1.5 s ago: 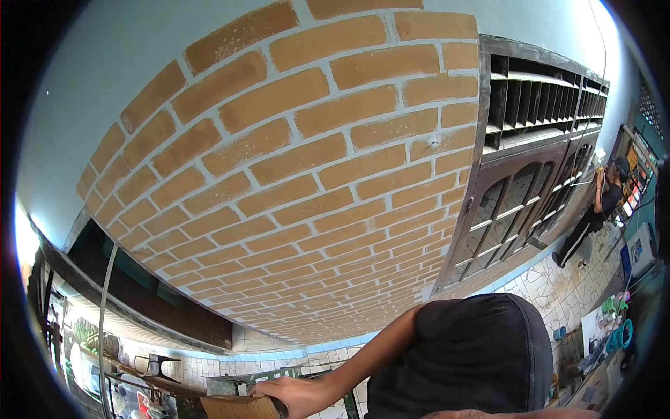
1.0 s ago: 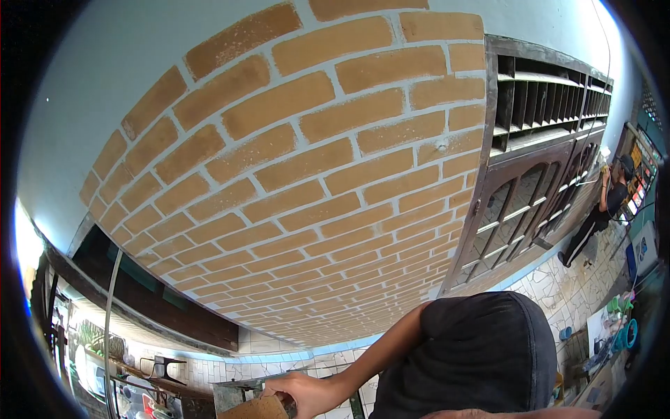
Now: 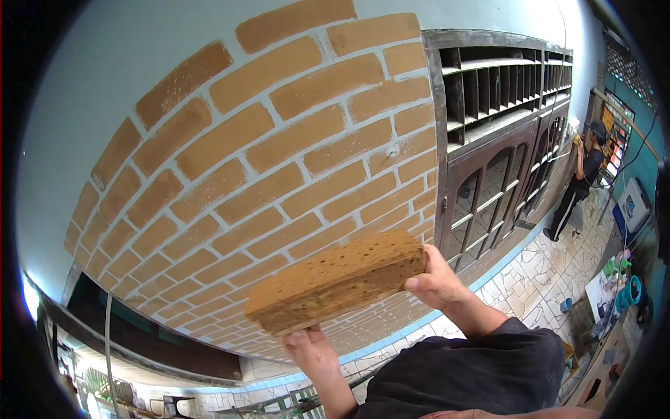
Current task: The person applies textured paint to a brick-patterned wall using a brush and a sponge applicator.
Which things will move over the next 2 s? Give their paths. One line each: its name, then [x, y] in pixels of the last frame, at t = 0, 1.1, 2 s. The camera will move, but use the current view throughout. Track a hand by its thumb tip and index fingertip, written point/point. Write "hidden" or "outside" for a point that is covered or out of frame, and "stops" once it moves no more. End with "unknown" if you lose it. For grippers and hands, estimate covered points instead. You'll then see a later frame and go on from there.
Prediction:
brick-shaped sponge stamp with wooden backing: [337, 281] [408, 225] [411, 204]
left hand: [289, 335]/[283, 315] [357, 250]/[359, 244] [361, 215]/[364, 214]
right hand: [402, 283]/[386, 250] [472, 235]/[454, 218] [456, 245]/[493, 220]

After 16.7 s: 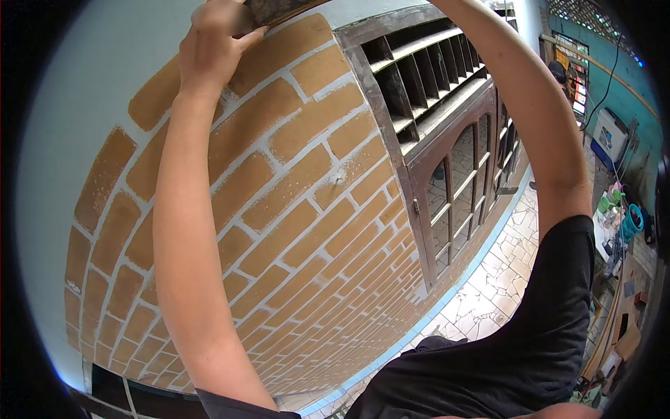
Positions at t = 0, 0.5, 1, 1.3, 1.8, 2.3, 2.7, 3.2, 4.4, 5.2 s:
brick-shaped sponge stamp with wooden backing: hidden hidden hidden [300, 2] outside outside outside outside [291, 7] [291, 17]

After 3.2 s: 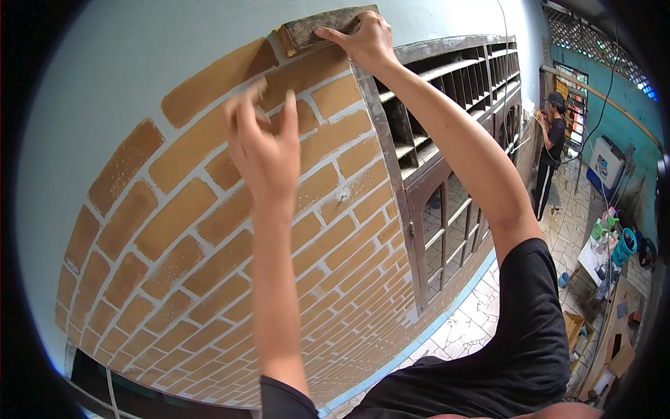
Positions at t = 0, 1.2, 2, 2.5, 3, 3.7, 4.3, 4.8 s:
brick-shaped sponge stamp with wooden backing: [329, 28] [318, 36] [315, 44] [318, 45] [326, 44] [340, 27] [332, 40] [328, 41]
left hand: [296, 100]/[270, 87] [364, 314]/[356, 303] [374, 316]/[367, 306] [313, 103]/[300, 85] [306, 47]/[304, 27] stops
right hand: [315, 35]/[356, 29] [320, 32]/[359, 25] [318, 30]/[362, 8] [315, 29]/[356, 9] [314, 31]/[354, 11] [352, 52]/[358, 28] [367, 18]/[355, 10] [369, 18]/[356, 8]

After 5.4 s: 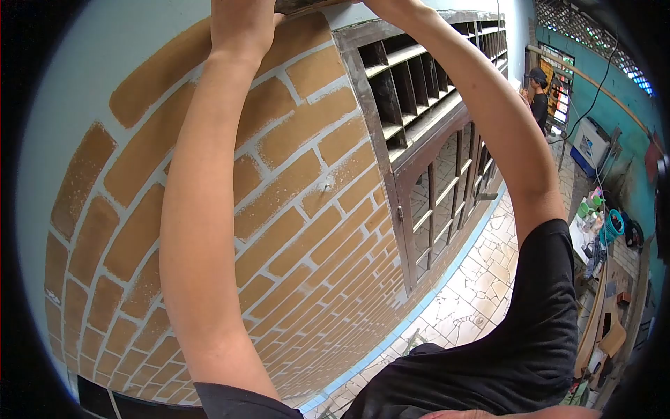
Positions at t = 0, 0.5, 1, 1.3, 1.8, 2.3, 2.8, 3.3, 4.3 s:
brick-shaped sponge stamp with wooden backing: [312, 4] [298, 4] [294, 4] [296, 3] [298, 2] outside [286, 1] outside outside
left hand: [277, 13]/outside [280, 10]/outside [277, 12]/outside [278, 8]/outside [255, 174]/[236, 155] [306, 250]/[294, 235] [340, 290]/[330, 275] [351, 318]/[341, 306] [387, 324]/[379, 311]
right hand: outside outside/[343, 6] outside outside outside outside outside/[316, 0] [270, 7]/outside outside

